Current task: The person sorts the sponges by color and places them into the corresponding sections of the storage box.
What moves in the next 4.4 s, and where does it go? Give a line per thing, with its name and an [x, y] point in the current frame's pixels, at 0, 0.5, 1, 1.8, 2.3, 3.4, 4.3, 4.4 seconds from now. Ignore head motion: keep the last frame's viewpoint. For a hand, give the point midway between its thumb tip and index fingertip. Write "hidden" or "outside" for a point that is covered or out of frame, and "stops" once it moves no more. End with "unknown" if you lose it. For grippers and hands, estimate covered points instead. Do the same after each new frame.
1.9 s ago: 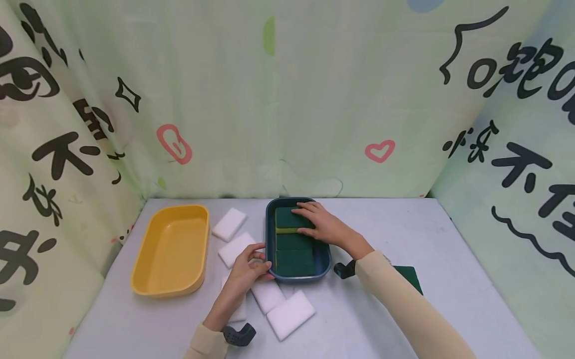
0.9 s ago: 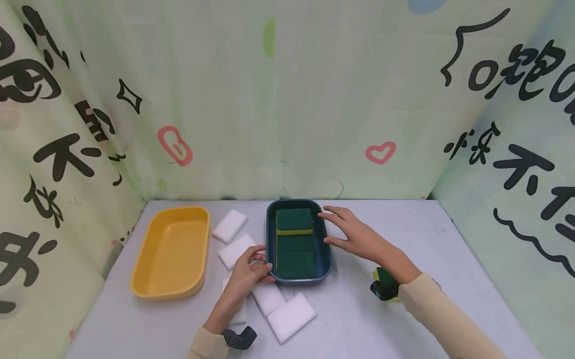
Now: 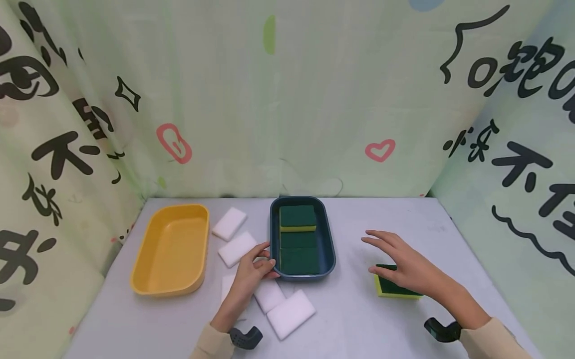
green and yellow sponge: [396, 281] [395, 281] [394, 281] [378, 263] [355, 246] [313, 242] [307, 245] [307, 245]
left hand: [281, 249] [283, 248] [287, 248] [287, 248] [287, 248] [271, 241] [202, 228] [196, 229]
right hand: [372, 253] [392, 274] [394, 280] [377, 262] [356, 244] [315, 243] [308, 246] [307, 246]

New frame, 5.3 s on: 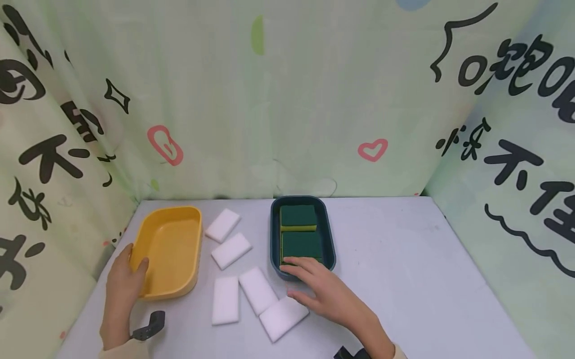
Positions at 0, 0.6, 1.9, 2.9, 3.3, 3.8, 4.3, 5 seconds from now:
white sponge: [283, 316] [283, 316] [271, 307] [243, 293] [211, 273] [176, 260] [162, 265] [165, 275]
left hand: [148, 249] [137, 257] [135, 261] [135, 262] stops
right hand: [292, 279] [292, 310] [280, 304] [250, 292] [220, 272] [189, 259] [179, 261] [180, 273]

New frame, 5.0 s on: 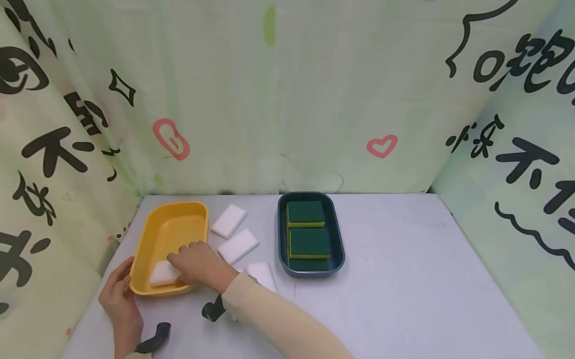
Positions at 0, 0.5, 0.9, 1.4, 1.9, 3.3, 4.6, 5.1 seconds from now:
white sponge: [261, 275] [261, 275] [261, 275] [261, 275] hidden [260, 283] [243, 279] [223, 255]
right hand: [187, 271] [185, 269] [187, 262] [202, 256] [228, 255] [270, 272] [259, 264] [239, 241]

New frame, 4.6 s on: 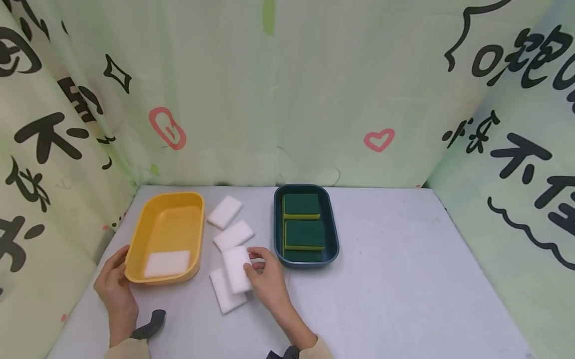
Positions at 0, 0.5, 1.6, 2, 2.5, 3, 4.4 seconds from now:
white sponge: [238, 269] [219, 245] [179, 228] [179, 232] [180, 234] [175, 239] [172, 243]
right hand: [255, 255] [235, 232] [190, 217] [185, 221] [187, 224] [182, 228] [195, 218]

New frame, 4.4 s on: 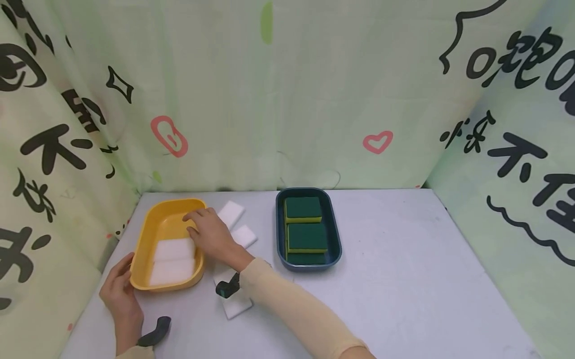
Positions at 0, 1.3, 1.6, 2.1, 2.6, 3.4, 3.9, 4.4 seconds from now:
white sponge: [243, 238] [232, 245] [232, 245] [233, 244] [234, 227] [230, 211] [204, 206] [184, 211]
right hand: [197, 223] [246, 235] [247, 236] [254, 229] [255, 215] [252, 205] [226, 202] [202, 203]

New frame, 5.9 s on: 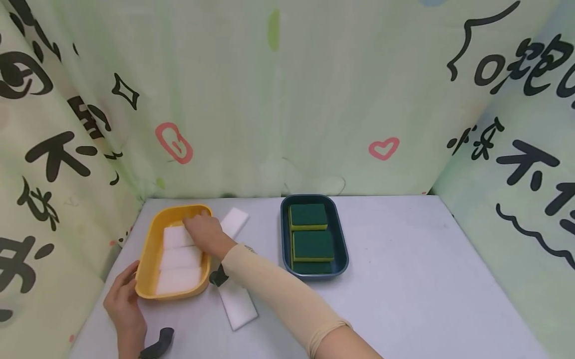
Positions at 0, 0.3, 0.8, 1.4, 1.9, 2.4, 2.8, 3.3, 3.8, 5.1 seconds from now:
white sponge: [234, 222] [234, 222] [234, 222] [234, 222] [234, 222] [234, 222] [232, 223] [232, 229] [240, 232] [229, 217]
right hand: [202, 228] [205, 233] [204, 233] [208, 212] [229, 204] [231, 214] [231, 218] [236, 216] [246, 215] [239, 204]

